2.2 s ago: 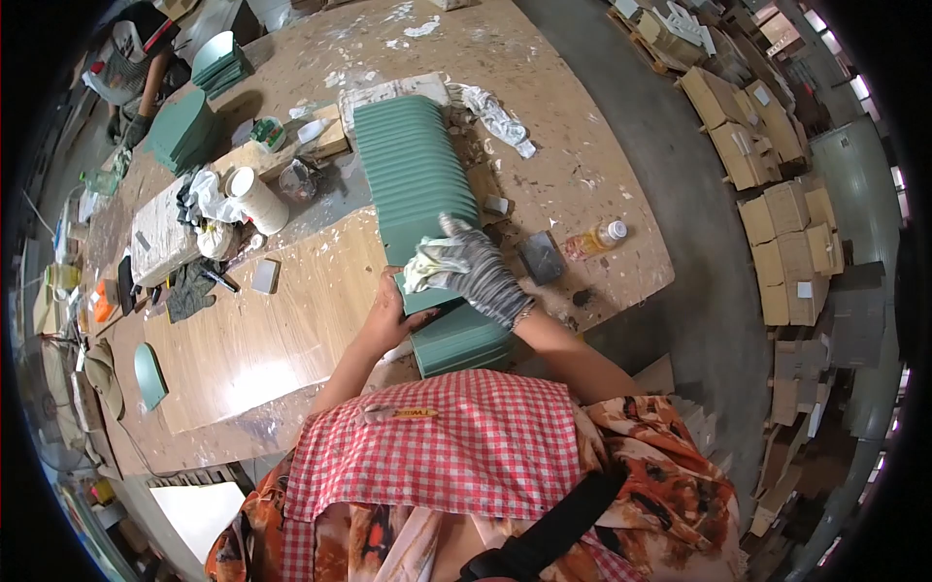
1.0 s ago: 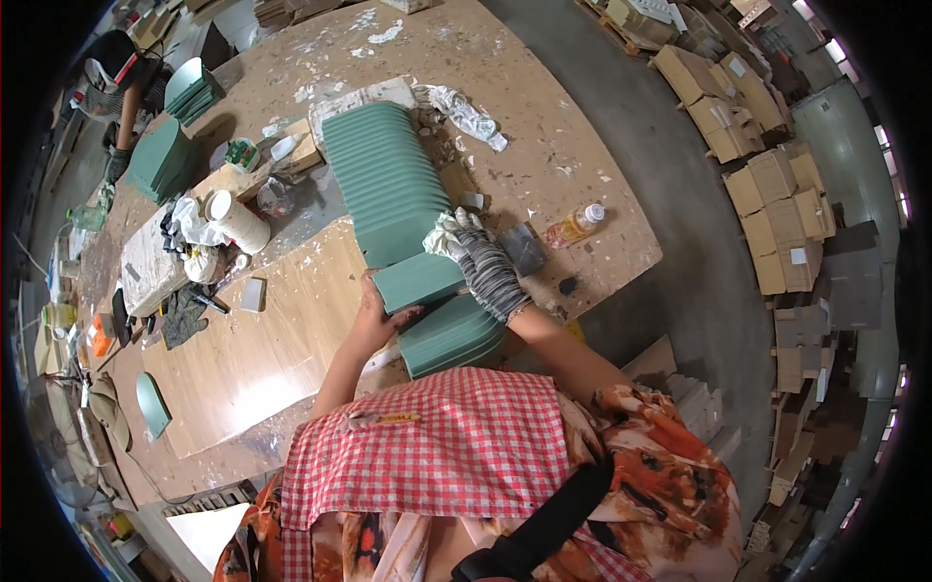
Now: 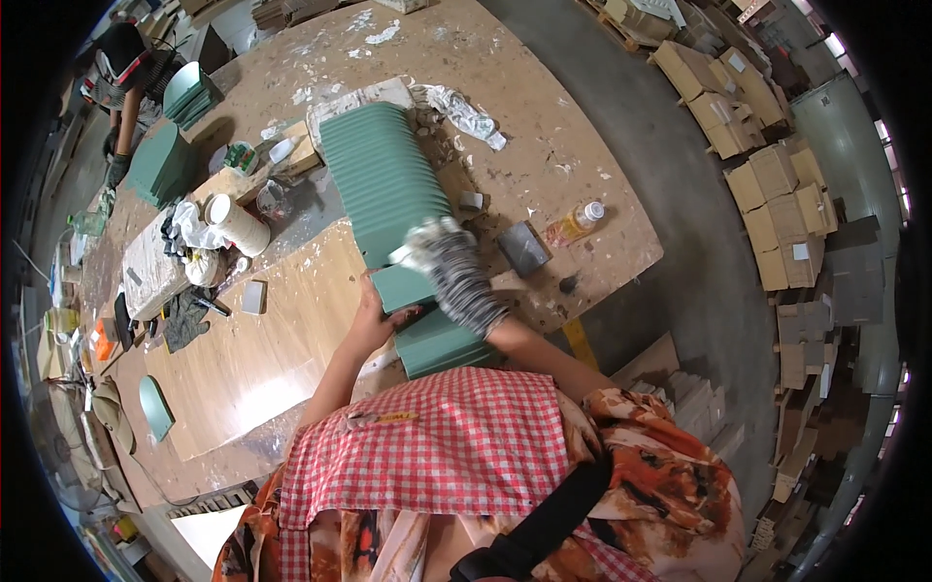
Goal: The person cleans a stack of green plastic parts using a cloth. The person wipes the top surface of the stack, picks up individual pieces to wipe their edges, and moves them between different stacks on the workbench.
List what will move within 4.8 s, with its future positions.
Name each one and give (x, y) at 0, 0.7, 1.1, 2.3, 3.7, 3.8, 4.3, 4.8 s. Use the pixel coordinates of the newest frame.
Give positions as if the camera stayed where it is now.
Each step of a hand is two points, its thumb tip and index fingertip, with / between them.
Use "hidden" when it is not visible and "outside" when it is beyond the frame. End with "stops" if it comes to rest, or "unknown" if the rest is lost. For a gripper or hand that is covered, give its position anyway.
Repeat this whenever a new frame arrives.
white wiping cloth: (419, 246) (420, 248) (375, 274) (410, 242) (355, 273) (387, 255) (383, 249) (458, 231)
right hand: (422, 263)/(404, 246) (430, 271)/(418, 236) (395, 289)/(372, 257) (418, 264)/(409, 227) (375, 284)/(357, 257) (399, 268)/(382, 237) (397, 271)/(381, 238) (461, 242)/(460, 221)

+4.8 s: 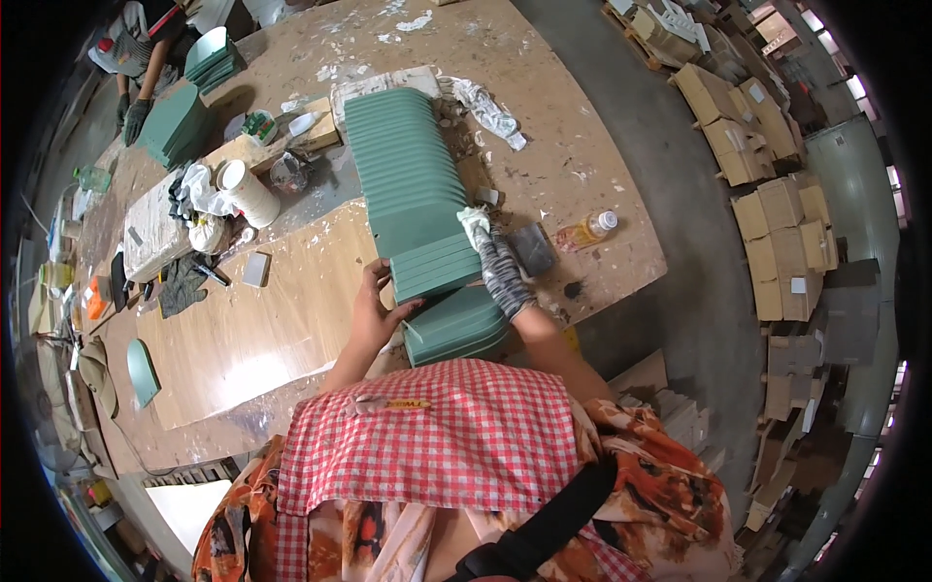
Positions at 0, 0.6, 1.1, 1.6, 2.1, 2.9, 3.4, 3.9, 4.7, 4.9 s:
white wiping cloth: (473, 224) (411, 257) (519, 195) (604, 207) (595, 203) (589, 213) (630, 229) (625, 211) (471, 173) (356, 223)
plastic bottle of amber liquid: (587, 231) (587, 231) (587, 231) (585, 233) (579, 235) (575, 236) (587, 212) (580, 218) (573, 220) (573, 220)
bunch of green arched pieces: (435, 268) (429, 273) (439, 283) (448, 284) (439, 280) stops
bunch of green arched pieces: (415, 196) (415, 196) (415, 196) (415, 196) (415, 196) (436, 208) (428, 223) (429, 238) (425, 222) (434, 225)
left hand: (419, 303)/(390, 263) (414, 304)/(400, 264) (403, 321)/(396, 274) (383, 326)/(396, 283) (369, 261)/(371, 219) (405, 243)/(389, 188) (408, 260)/(380, 195) (415, 271)/(392, 214) (420, 255)/(386, 209) (411, 259)/(389, 215)
right hand: (475, 235)/(476, 214) (426, 276)/(413, 243) (539, 243)/(539, 215) (608, 226)/(616, 198) (604, 210)/(609, 191) (587, 223)/(603, 212) (618, 228)/(627, 211) (620, 214)/(623, 205) (471, 186)/(478, 166) (361, 235)/(361, 197)

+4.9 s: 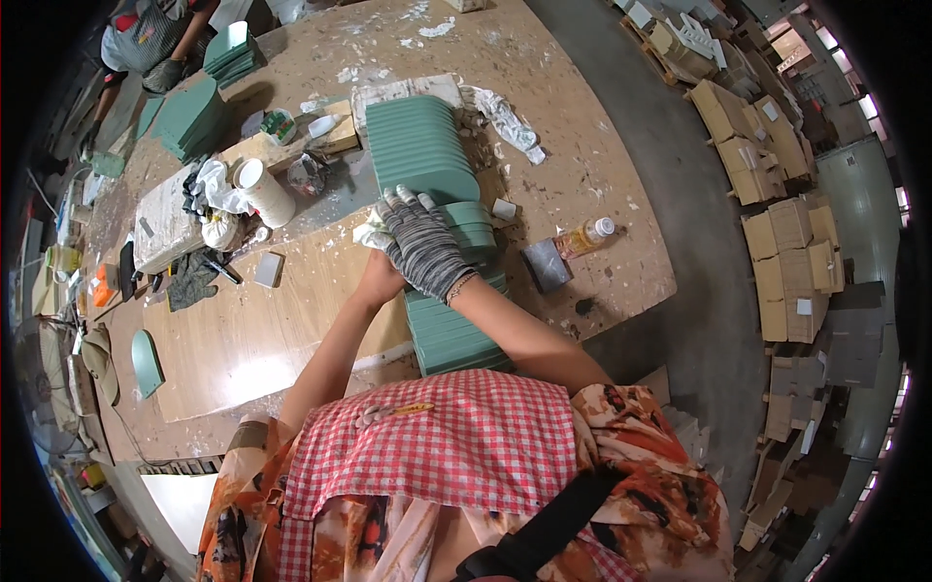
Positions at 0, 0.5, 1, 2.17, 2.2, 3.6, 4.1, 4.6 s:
white wiping cloth: (374, 228) (402, 219) (415, 210) (380, 220) (378, 219) (419, 197) (450, 174) (411, 218)
bunch of green arched pieces: (453, 236) (434, 245) (436, 240) stops
right hand: (379, 241)/(381, 203) (406, 220)/(415, 204) (413, 213)/(426, 203) (396, 211)/(401, 204) (393, 212)/(399, 203) (425, 202)/(440, 190) (460, 168)/(463, 174) (425, 240)/(414, 206)

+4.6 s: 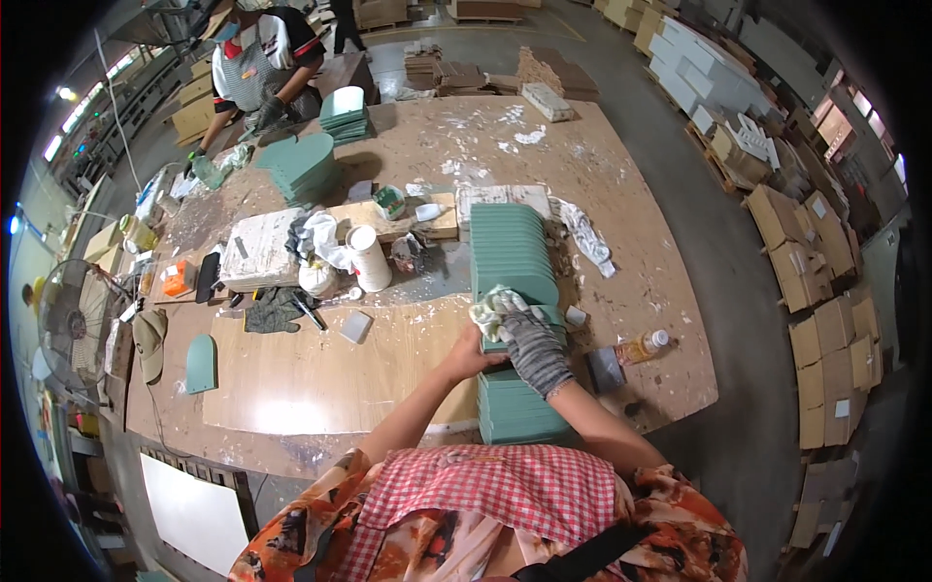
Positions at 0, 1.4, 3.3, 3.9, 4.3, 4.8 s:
white wiping cloth: (495, 310) (502, 314) (520, 302) (546, 302) (518, 309) (515, 306)
left hand: (504, 358)/(495, 311) (490, 353)/(485, 310) (507, 342)/(501, 302) (520, 344)/(515, 296) (511, 345)/(505, 298) (507, 347)/(501, 299)
right hand: (504, 331)/(500, 300) (496, 345)/(500, 313) (502, 330)/(503, 299) (558, 312)/(550, 296) (512, 335)/(507, 309) (514, 325)/(517, 303)

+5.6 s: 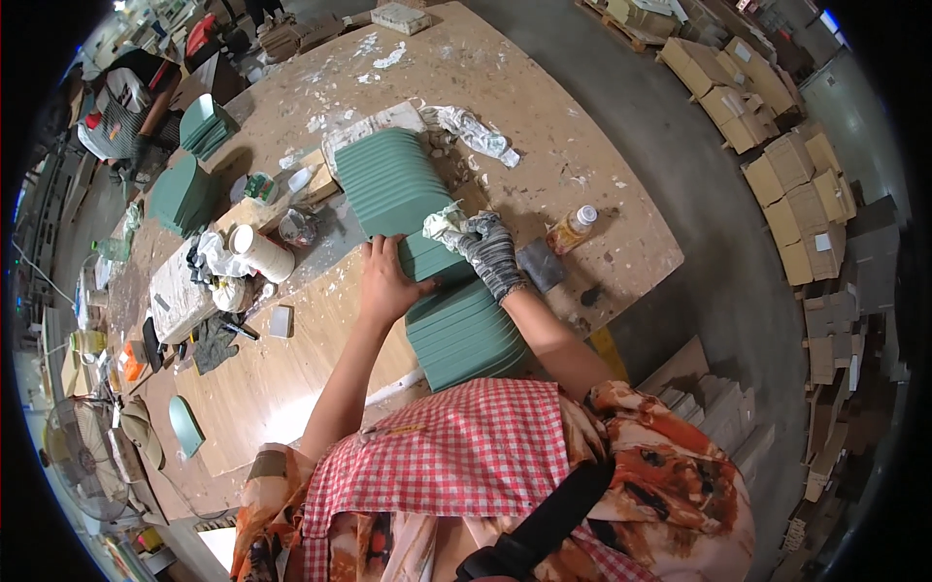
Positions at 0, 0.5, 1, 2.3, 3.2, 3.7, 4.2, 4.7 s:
white wiping cloth: (446, 226) (453, 223) (430, 235) (424, 224) (462, 243) (432, 250) (472, 232) (596, 178)
bunch of green arched pieces: (433, 253) (437, 252) (432, 258) (425, 264) (422, 264) (407, 267) (421, 254) (432, 263)
left hand: (428, 283)/(402, 239) (430, 280)/(399, 235) (426, 280)/(399, 236) (417, 295)/(389, 255) (415, 298)/(386, 255) (416, 296)/(387, 254) (415, 295)/(382, 251) (412, 306)/(384, 262)
right hand: (448, 237)/(460, 233) (463, 234)/(470, 224) (438, 238)/(442, 228) (428, 239)/(412, 225) (467, 261)/(467, 240) (454, 273)/(446, 248) (477, 248)/(469, 243) (601, 204)/(598, 188)

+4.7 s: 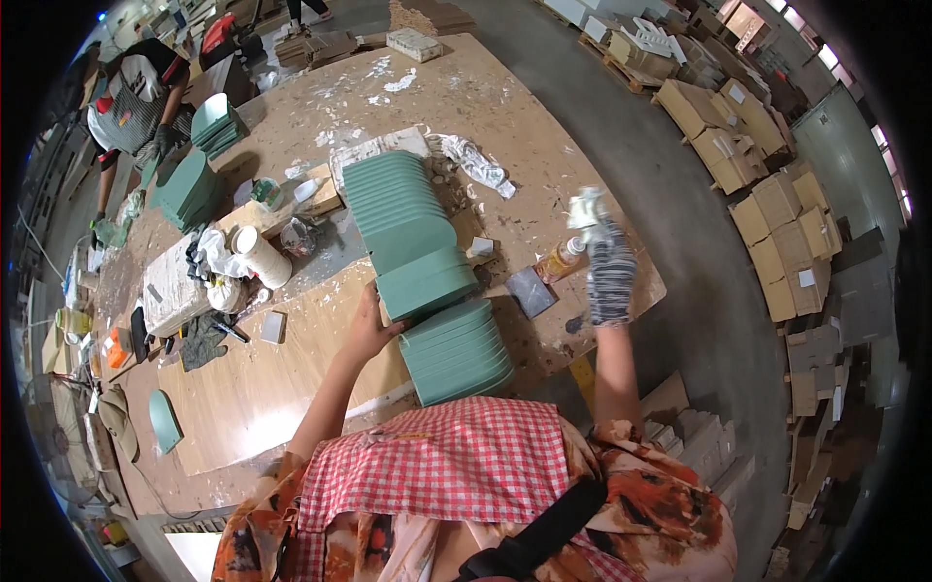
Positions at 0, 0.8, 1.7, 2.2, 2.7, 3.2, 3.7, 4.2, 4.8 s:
white wiping cloth: (587, 211) (561, 234) (579, 240) (597, 254) (607, 231) (589, 238) (571, 246) (476, 238) (420, 256)
plastic bottle of amber liquid: (562, 259) (551, 265) (553, 268) (584, 230) (564, 256) (560, 264) (556, 272) (564, 265) (564, 265)
bunch of green arched pieces: (427, 284) (432, 303) (433, 300) (431, 301) (430, 306) (429, 296) (428, 278) (445, 275) (414, 280)
left hand: (404, 323)/(380, 279) (399, 342)/(393, 290) (400, 342)/(393, 289) (397, 341)/(390, 291) (402, 343)/(396, 287) (398, 333)/(394, 280) (406, 309)/(389, 260) (423, 309)/(398, 262) (416, 307)/(390, 263)
right hand: (591, 236)/(589, 221) (574, 246)/(571, 227) (579, 247)/(587, 232) (581, 254)/(605, 230) (604, 238)/(609, 221) unknown

